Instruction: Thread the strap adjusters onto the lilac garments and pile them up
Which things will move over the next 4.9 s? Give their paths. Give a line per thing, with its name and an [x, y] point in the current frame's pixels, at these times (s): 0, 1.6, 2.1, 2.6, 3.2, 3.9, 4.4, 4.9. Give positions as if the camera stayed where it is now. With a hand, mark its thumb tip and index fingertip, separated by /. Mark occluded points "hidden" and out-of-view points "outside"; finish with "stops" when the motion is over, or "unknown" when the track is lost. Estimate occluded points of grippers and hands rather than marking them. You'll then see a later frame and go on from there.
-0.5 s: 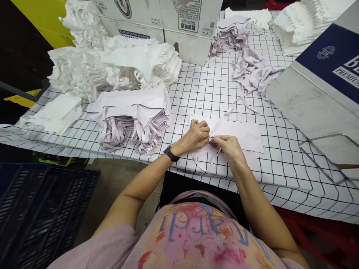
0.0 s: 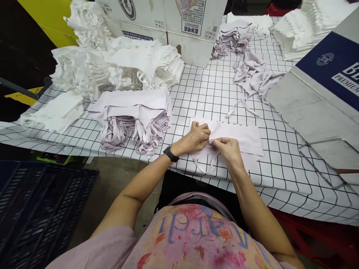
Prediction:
lilac garment with straps: [230, 139] [217, 139] [217, 139] [217, 139] [217, 138] [220, 139] [223, 136] [250, 127]

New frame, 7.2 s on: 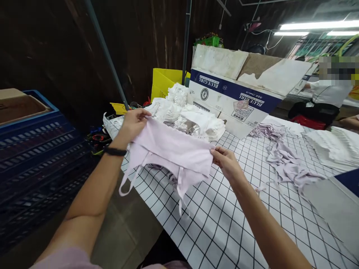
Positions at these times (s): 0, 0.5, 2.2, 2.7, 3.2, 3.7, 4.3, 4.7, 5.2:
lilac garment with straps: [171, 152] [185, 143] [198, 146] stops
lilac garment with straps: hidden hidden [294, 170] [297, 170] [312, 212] [318, 215] [262, 223] [265, 227] [269, 236]
left hand: [148, 121]/[152, 118] [164, 128]/[169, 124] [268, 194]/[274, 194] [290, 178]/[286, 162] [290, 185]/[287, 181] [288, 181]/[289, 179] [250, 239]/[247, 240] [248, 233]/[246, 228] [255, 222]/[252, 215]

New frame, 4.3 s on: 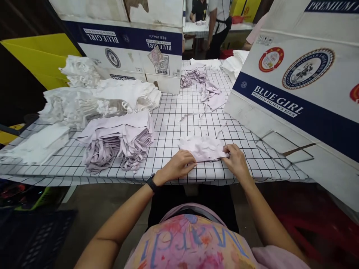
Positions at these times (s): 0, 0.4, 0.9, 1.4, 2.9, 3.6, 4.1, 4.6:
lilac garment with straps: [203, 148] [205, 149] [209, 152] [212, 150] [209, 117] [217, 72] [248, 88] [217, 180]
left hand: [197, 163]/[196, 165] [198, 160]/[197, 158] [200, 150]/[199, 147] [207, 143]/[204, 143] [160, 97]/[162, 97] [115, 41]/[121, 10] [73, 38]/[83, 23] [139, 144]/[135, 136]
right hand: [223, 154]/[223, 153] [225, 159]/[226, 159] [225, 158]/[225, 150] [226, 143]/[226, 144] [257, 114]/[258, 114] [328, 55]/[351, 19] unknown

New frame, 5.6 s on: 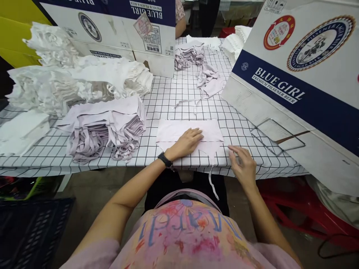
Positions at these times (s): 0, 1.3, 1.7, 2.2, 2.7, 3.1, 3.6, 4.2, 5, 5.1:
left hand: [200, 141]/[204, 138] [219, 154]/[224, 142] [219, 154]/[225, 143] [198, 140]/[200, 139] [202, 139]/[201, 141] [203, 140]/[200, 143] [202, 138]/[202, 140] [203, 138]/[201, 142] stops
right hand: [230, 153]/[226, 148] [236, 213]/[229, 203] [260, 227]/[247, 219] [223, 164]/[220, 161] [208, 147]/[208, 150] [210, 144]/[209, 147] [205, 139]/[205, 145] stops

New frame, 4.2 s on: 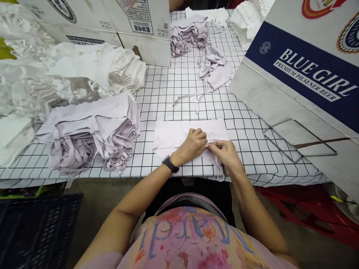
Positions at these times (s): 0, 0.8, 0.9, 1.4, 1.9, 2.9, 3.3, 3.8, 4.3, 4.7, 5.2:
lilac garment with straps: [191, 137] [191, 137] [190, 137] [191, 136] [192, 137] [190, 143] [188, 142] [191, 153] [187, 151] [190, 143] [194, 140]
left hand: [207, 142]/[205, 146] [207, 142]/[204, 147] [207, 141]/[204, 147] [206, 142]/[202, 149] [205, 142]/[204, 146] [177, 160]/[181, 150] [175, 156]/[180, 145] [174, 156]/[180, 145] [169, 165]/[174, 157] [175, 152]/[177, 146] [176, 143]/[178, 143]
right hand: [208, 144]/[209, 150] [207, 145]/[212, 151] [208, 144]/[210, 150] [209, 143]/[208, 148] [212, 155]/[215, 156] [169, 187]/[170, 189] [181, 236]/[186, 225] [205, 267]/[193, 260] [186, 189]/[184, 184] [183, 168]/[184, 171] [177, 152]/[178, 158]

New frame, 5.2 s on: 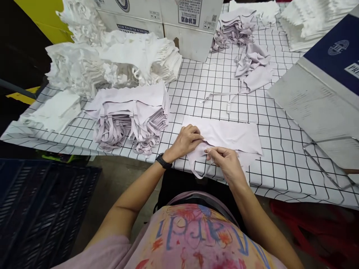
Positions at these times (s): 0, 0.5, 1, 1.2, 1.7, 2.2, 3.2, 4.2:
left hand: [203, 139]/[204, 140] [205, 140]/[204, 142] [204, 140]/[201, 145] [204, 140]/[202, 145] [202, 140]/[200, 147] [201, 140]/[201, 146] [188, 130]/[192, 124] [185, 123]/[184, 112]
right hand: [206, 148]/[205, 154] [204, 141]/[208, 151] [204, 141]/[207, 150] [205, 141]/[210, 150] [206, 142]/[209, 150] [208, 141]/[208, 147] [257, 139]/[257, 129] [260, 132]/[262, 136]

